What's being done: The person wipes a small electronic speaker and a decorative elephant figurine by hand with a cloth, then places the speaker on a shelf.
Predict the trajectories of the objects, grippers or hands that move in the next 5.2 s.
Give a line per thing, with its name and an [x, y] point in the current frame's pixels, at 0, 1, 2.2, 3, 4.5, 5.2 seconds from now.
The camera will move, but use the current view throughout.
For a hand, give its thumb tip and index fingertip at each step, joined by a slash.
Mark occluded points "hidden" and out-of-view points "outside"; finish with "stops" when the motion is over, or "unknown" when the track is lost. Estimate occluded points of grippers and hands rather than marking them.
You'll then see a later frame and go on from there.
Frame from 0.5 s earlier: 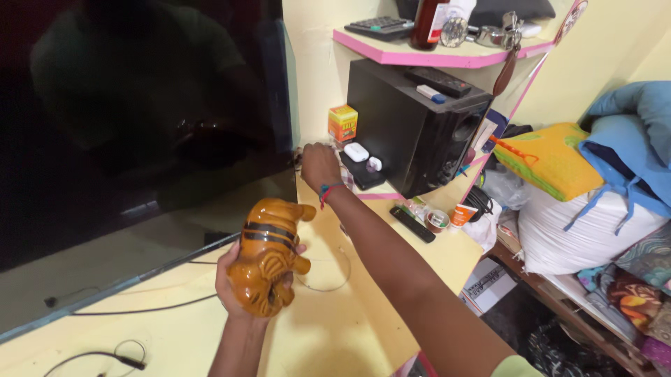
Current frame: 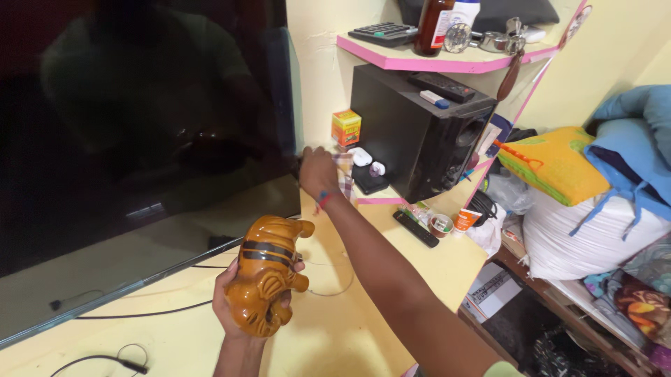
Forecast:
brown ceramic elephant figurine: [267, 272] [282, 280] [313, 264] [309, 248] [331, 154] [338, 157]
checkered cloth: [343, 173] [382, 229] [460, 183] [423, 201] [335, 299] [335, 299]
left hand: [232, 262]/[276, 239] [250, 267]/[289, 250] [283, 247]/[327, 241] [278, 234]/[316, 217] [308, 145]/[300, 148] [316, 174]/[304, 162]
right hand: [304, 168]/[310, 157] [396, 231]/[390, 207] [464, 159]/[470, 135] [427, 207]/[433, 193] [328, 165]/[335, 148] [366, 208]/[378, 200]

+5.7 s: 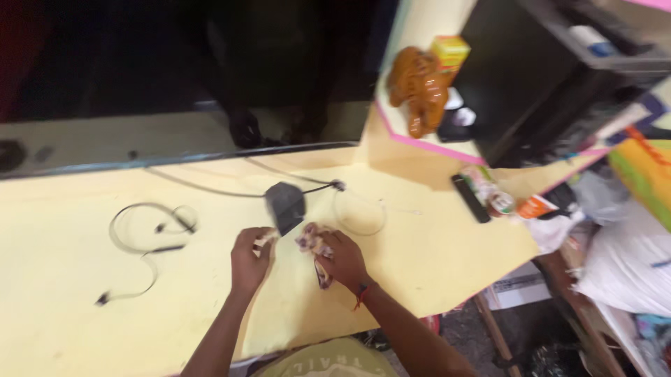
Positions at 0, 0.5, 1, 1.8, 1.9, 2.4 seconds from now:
checkered cloth: [316, 247] [276, 259] [252, 272] [265, 223] [277, 231] [344, 240]
black neckband earphones: [149, 229] [109, 253] [64, 271] outside outside [239, 227]
left hand: [273, 241]/[269, 228] [146, 257]/[130, 240] [119, 242]/[124, 240] [189, 238]/[198, 238] [201, 231]/[208, 230] [256, 188]/[266, 180]
right hand: [320, 257]/[322, 239] [280, 275]/[271, 258] [266, 273]/[254, 247] [265, 224]/[267, 212] [258, 244]/[263, 220] [334, 248]/[337, 228]

